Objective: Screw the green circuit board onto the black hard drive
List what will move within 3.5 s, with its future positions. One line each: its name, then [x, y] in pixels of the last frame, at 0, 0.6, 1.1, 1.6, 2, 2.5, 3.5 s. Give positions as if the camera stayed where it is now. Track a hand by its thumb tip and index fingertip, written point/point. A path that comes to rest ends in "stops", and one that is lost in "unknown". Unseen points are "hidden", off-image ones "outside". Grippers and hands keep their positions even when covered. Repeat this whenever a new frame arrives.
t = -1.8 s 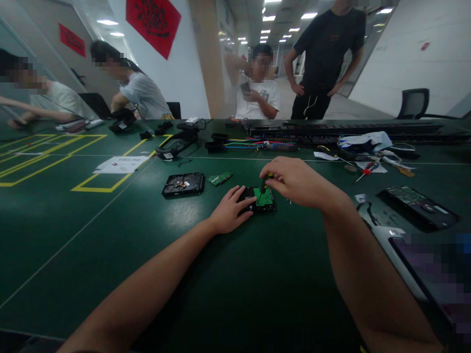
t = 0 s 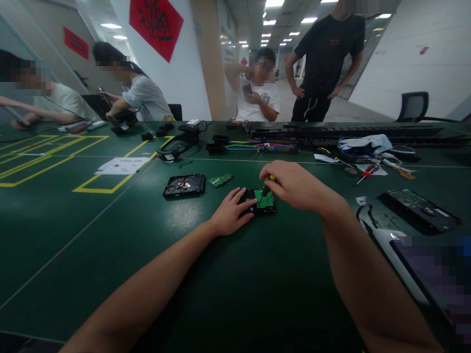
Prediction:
right hand: [270, 182]/[264, 183] [269, 184]/[262, 186] [271, 187]/[262, 189] [262, 192]/[271, 189] [266, 192]/[261, 191] [268, 189]/[262, 186] [270, 186]/[262, 184]

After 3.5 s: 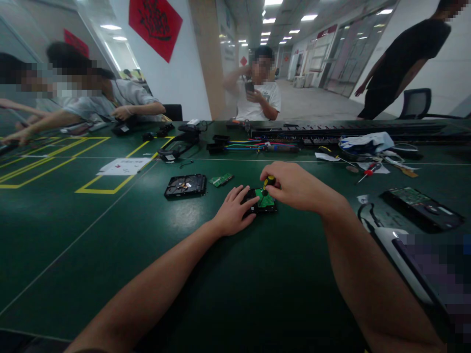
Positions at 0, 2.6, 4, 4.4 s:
yellow and black screwdriver: [267, 183] [337, 173] [295, 192] [290, 187]
left hand: [255, 216]/[261, 199] [264, 214]/[254, 190] [262, 216]/[256, 193] [261, 218]/[263, 197]
right hand: [271, 186]/[263, 184] [304, 176]/[303, 181] [296, 202]/[295, 203] [289, 195]/[288, 194]

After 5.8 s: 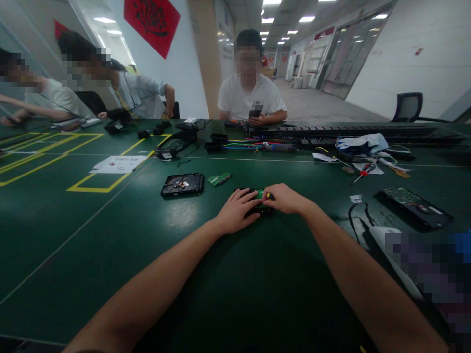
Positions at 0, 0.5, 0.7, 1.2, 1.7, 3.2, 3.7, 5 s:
yellow and black screwdriver: [269, 195] [271, 194] [273, 190] [286, 170] [275, 176] stops
right hand: [267, 202]/[266, 202] [268, 200]/[267, 201] [268, 196]/[268, 197] [274, 170]/[279, 175] [264, 175]/[269, 177] stops

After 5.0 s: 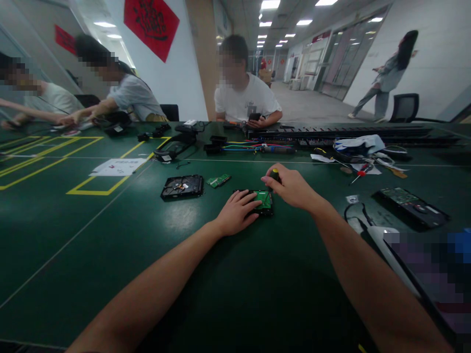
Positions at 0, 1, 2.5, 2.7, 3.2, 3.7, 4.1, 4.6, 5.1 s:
right hand: [264, 179]/[267, 179] [264, 181]/[267, 181] [273, 187]/[270, 182] [269, 187]/[270, 183] [270, 187]/[267, 184] [269, 185]/[273, 183] [263, 185]/[270, 184] [269, 189]/[263, 183] [271, 183]/[266, 178]

